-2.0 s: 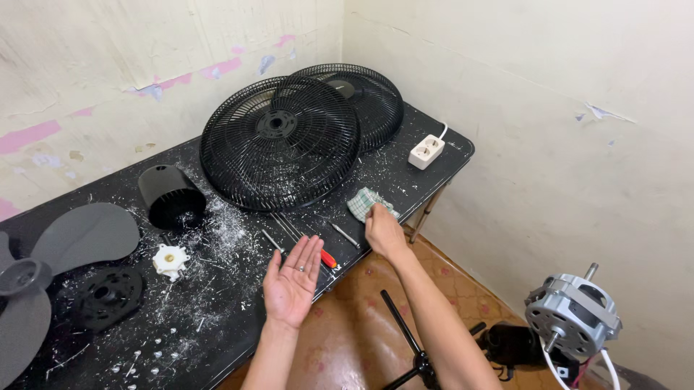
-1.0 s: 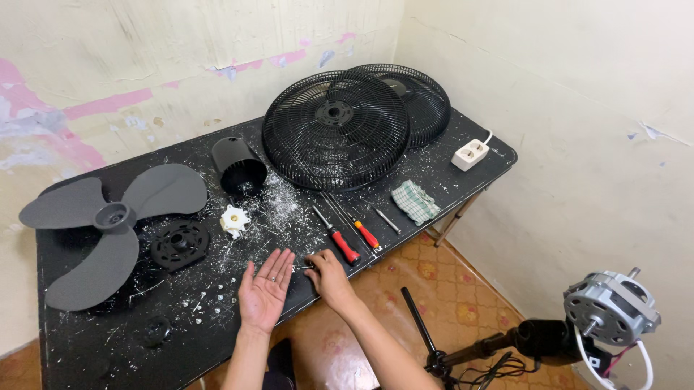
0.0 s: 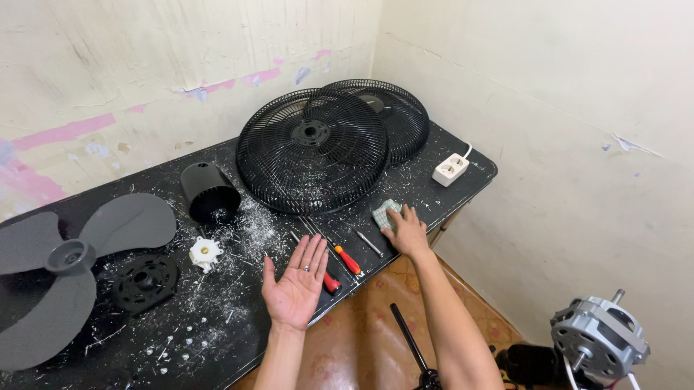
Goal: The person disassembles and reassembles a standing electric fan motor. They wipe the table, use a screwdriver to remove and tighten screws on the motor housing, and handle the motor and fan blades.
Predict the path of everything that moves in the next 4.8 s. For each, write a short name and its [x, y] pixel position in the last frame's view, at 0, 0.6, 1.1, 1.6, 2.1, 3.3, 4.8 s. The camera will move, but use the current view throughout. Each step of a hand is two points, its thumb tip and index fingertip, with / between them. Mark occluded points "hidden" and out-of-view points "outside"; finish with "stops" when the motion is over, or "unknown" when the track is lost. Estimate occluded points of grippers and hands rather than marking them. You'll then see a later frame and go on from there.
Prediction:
green checked cloth: [387, 213] [383, 263] [369, 306] [385, 305] [417, 330] [441, 340] [420, 320]
left hand: [266, 255]/[308, 236] [312, 251]/[360, 235] [421, 296]/[400, 263] [469, 342]/[441, 279] [419, 314]/[411, 280] [446, 360]/[444, 349] [409, 298]/[422, 297]
right hand: [383, 229]/[389, 210] [386, 264]/[390, 245] [419, 303]/[402, 270] [435, 321]/[410, 290] [429, 324]/[405, 300] [463, 342]/[437, 321] [427, 348]/[429, 320]

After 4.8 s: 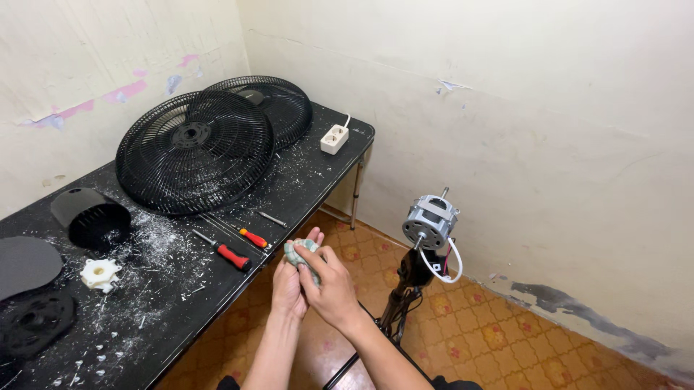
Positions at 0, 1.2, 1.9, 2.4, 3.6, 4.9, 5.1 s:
green checked cloth: [300, 255] [285, 184] [292, 187] stops
silver fan motor on black stand: [429, 221] [429, 221] [429, 221] [429, 221] [429, 221] [318, 227] [312, 230]
small metal screw: [198, 290] [198, 290] [198, 290] [195, 285] [457, 261] [351, 265] [374, 264]
left hand: [294, 244]/[305, 239] [148, 285]/[156, 283] [153, 294]/[155, 288] [152, 295]/[153, 290] [308, 237]/[316, 239] [294, 253]/[301, 254] [296, 251]/[301, 251]
right hand: [300, 268]/[295, 247] [279, 197]/[282, 183] [194, 294]/[188, 282] [203, 296]/[199, 290] [458, 265]/[450, 262] [356, 261]/[348, 261] [375, 265]/[368, 265]

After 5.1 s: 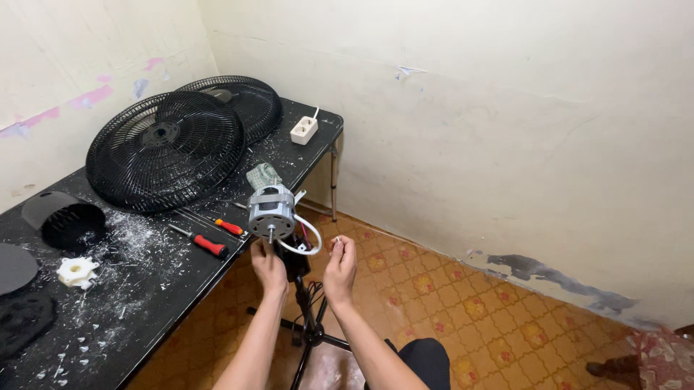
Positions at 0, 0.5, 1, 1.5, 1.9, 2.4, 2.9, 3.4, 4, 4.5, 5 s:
silver fan motor on black stand: [272, 212] [260, 225] [294, 205] stops
small metal screw: [336, 242] [330, 237] [324, 233] [318, 228] [303, 241] [301, 242] hidden hidden hidden hidden hidden
left hand: [264, 238]/[269, 238] [240, 222]/[246, 218] [266, 228]/[271, 229] [268, 226]/[271, 223] [264, 219]/[269, 218] [260, 218]/[267, 221] [262, 222]/[267, 222] [265, 225]/[271, 224] stops
right hand: [337, 242]/[331, 243] [286, 271]/[279, 269] [333, 212]/[326, 212] [321, 230]/[319, 225] [307, 246]/[307, 239] [305, 247]/[306, 238] [301, 236]/[307, 235] [303, 234]/[309, 232] [302, 235]/[306, 234] [303, 232]/[304, 228] [299, 237]/[302, 230]

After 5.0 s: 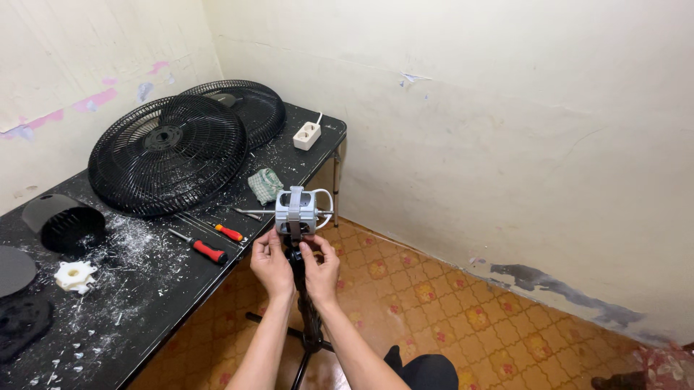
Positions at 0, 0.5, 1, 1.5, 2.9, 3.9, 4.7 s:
silver fan motor on black stand: [295, 212] [289, 214] [285, 223] [284, 228] [290, 219] [286, 222] [286, 225]
left hand: [272, 233]/[276, 230] [263, 235]/[269, 235] [251, 241]/[258, 240] [252, 242]/[257, 243] [207, 242]/[218, 241] [193, 229]/[207, 228] [203, 214]/[217, 215]
right hand: [303, 245]/[306, 238] [308, 247]/[307, 240] [311, 254]/[309, 250] [309, 261]/[310, 244] [314, 246]/[314, 221] [294, 285]/[284, 283] [305, 277]/[296, 273]

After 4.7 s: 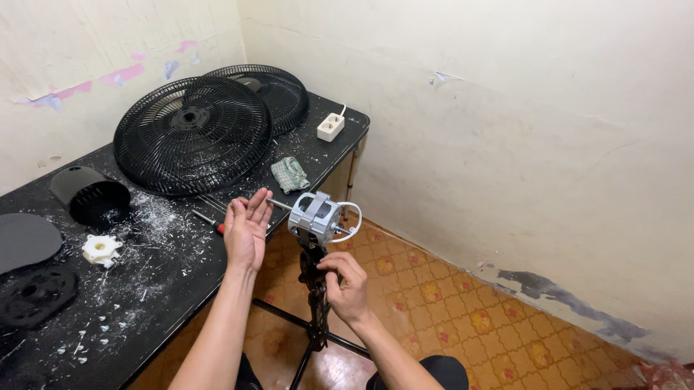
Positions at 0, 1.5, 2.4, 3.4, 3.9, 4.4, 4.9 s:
red and orange screwdriver: [253, 221] [253, 221] [253, 221] [247, 219] [236, 218] [275, 282] [305, 287]
left hand: [232, 201]/[246, 203] [265, 237]/[277, 240] [196, 250]/[208, 251] [166, 275]/[178, 277] [168, 275]/[178, 276] [178, 257]/[191, 258] [251, 224]/[266, 226]
right hand: [331, 271]/[323, 266] [316, 271]/[309, 265] [265, 288]/[258, 282] [251, 224]/[257, 214] [239, 221]/[242, 217] [280, 293]/[280, 285] [313, 297]/[316, 299]

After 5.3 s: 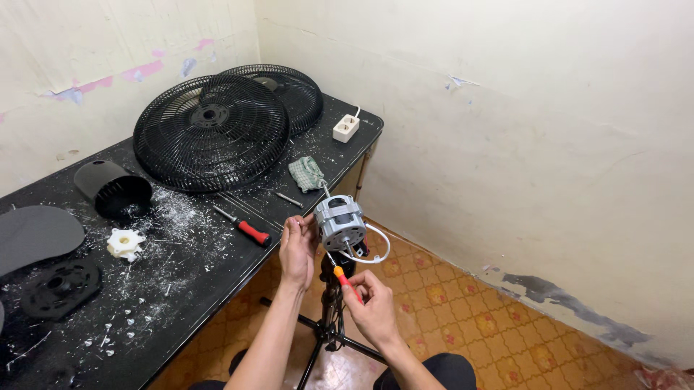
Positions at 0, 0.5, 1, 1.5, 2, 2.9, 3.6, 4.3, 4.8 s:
red and orange screwdriver: [343, 278] [351, 271] [353, 273] [354, 273] [352, 272] [373, 268] [375, 245] stops
left hand: [290, 220]/[304, 223] [288, 233]/[302, 232] [289, 234]/[304, 230] [290, 233]/[303, 230] [290, 233]/[304, 231] [296, 240]/[308, 234] [313, 239]/[316, 234] [319, 233]/[323, 229] [333, 243]/[325, 232]
right hand: [345, 286]/[348, 289] [354, 278]/[358, 281] [353, 278]/[359, 278] [352, 280]/[356, 277] [351, 280]/[354, 274] [366, 263]/[370, 259] [374, 243]/[373, 239] stops

